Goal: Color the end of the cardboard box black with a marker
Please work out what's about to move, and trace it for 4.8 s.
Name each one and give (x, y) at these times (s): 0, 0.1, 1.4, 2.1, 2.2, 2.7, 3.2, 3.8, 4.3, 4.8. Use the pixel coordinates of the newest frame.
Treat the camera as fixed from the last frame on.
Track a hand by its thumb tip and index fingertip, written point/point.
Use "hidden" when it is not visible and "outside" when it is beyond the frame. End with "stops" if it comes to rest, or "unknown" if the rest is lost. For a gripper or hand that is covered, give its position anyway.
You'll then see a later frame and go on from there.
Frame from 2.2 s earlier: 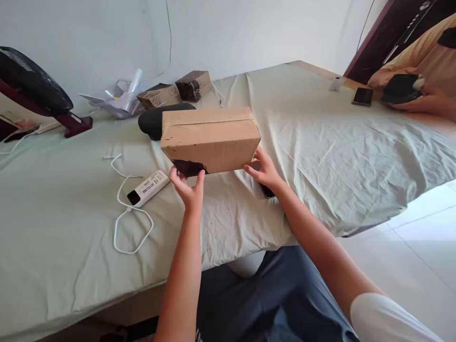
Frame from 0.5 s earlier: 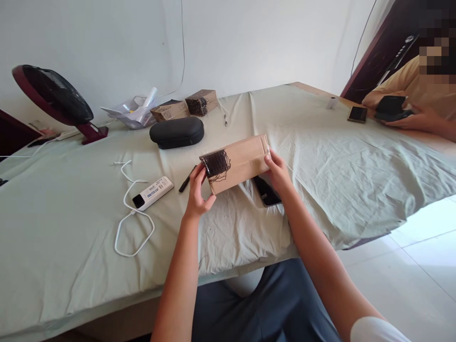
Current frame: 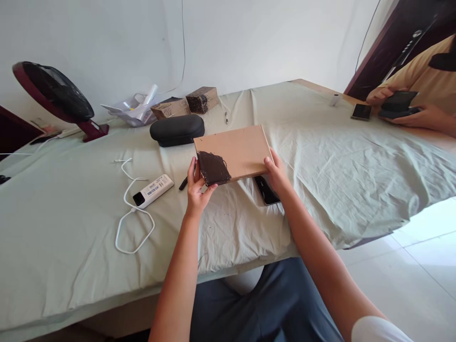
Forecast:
cardboard box with black-colored corner: (232, 155) (234, 156) (235, 161) (234, 151) (237, 161) (226, 159) (227, 159) (226, 165) (235, 154) (228, 162)
black marker: (184, 182) (184, 182) (184, 182) (184, 182) (184, 182) (184, 182) (184, 182) (184, 182) (187, 174) (165, 171)
left hand: (216, 186)/(212, 179) (218, 189)/(212, 183) (207, 175)/(212, 176) (219, 185)/(203, 162) (217, 186)/(207, 166) (196, 184)/(194, 162) (204, 174)/(197, 164) (196, 172)/(195, 168) (192, 180)/(189, 173) (177, 167)/(181, 171)
right hand: (263, 158)/(259, 145) (263, 159)/(261, 142) (272, 160)/(265, 147) (274, 150)/(261, 150) (277, 149)/(261, 151) (267, 157)/(259, 154) (256, 172)/(255, 144) (259, 159)/(255, 158) (262, 157)/(262, 156) (256, 162)/(252, 161)

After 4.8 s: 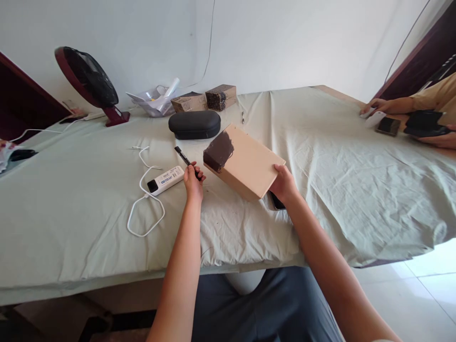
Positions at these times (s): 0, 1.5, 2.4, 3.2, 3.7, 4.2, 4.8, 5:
cardboard box with black-colored corner: (244, 161) (239, 180) (239, 180) (256, 190) (256, 213) (266, 225) (281, 232) (291, 235)
black marker: (187, 162) (288, 182) (264, 172) (298, 205) (310, 202) (350, 222) (427, 279) outside
small black marker cap: hidden (183, 179) (204, 178) stops
left hand: (192, 161)/(196, 165) (186, 170)/(193, 173) (196, 169)/(201, 167) (243, 189)/(219, 160) (249, 203)/(217, 175) (272, 217)/(231, 174) (284, 258)/(273, 196) (281, 268)/(278, 200)
right hand: (273, 165)/(267, 164) (285, 173)/(273, 165) (268, 174)/(263, 169) (284, 212)/(286, 199) (286, 190)/(280, 190) (304, 205)/(304, 209) (332, 229)/(337, 237) (346, 226)/(348, 234)

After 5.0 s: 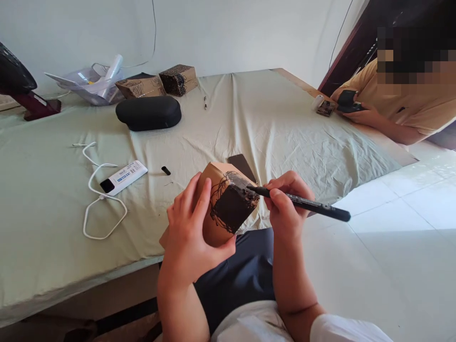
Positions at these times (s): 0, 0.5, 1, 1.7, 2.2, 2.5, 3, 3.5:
cardboard box with black-colored corner: (222, 202) (221, 204) (224, 201) (228, 198) (225, 192) stops
black marker: (299, 202) (294, 191) (292, 218) (284, 220) (268, 233) (264, 236) (272, 231) (276, 210)
left hand: (230, 231)/(214, 177) (212, 237)/(188, 179) unknown
right hand: (265, 189)/(266, 194) (270, 187)/(271, 194) (266, 203)/(265, 207) (261, 207)/(262, 211) (244, 222)/(245, 225) (242, 225)/(242, 227) (246, 216)/(249, 219) (261, 196)/(259, 195)

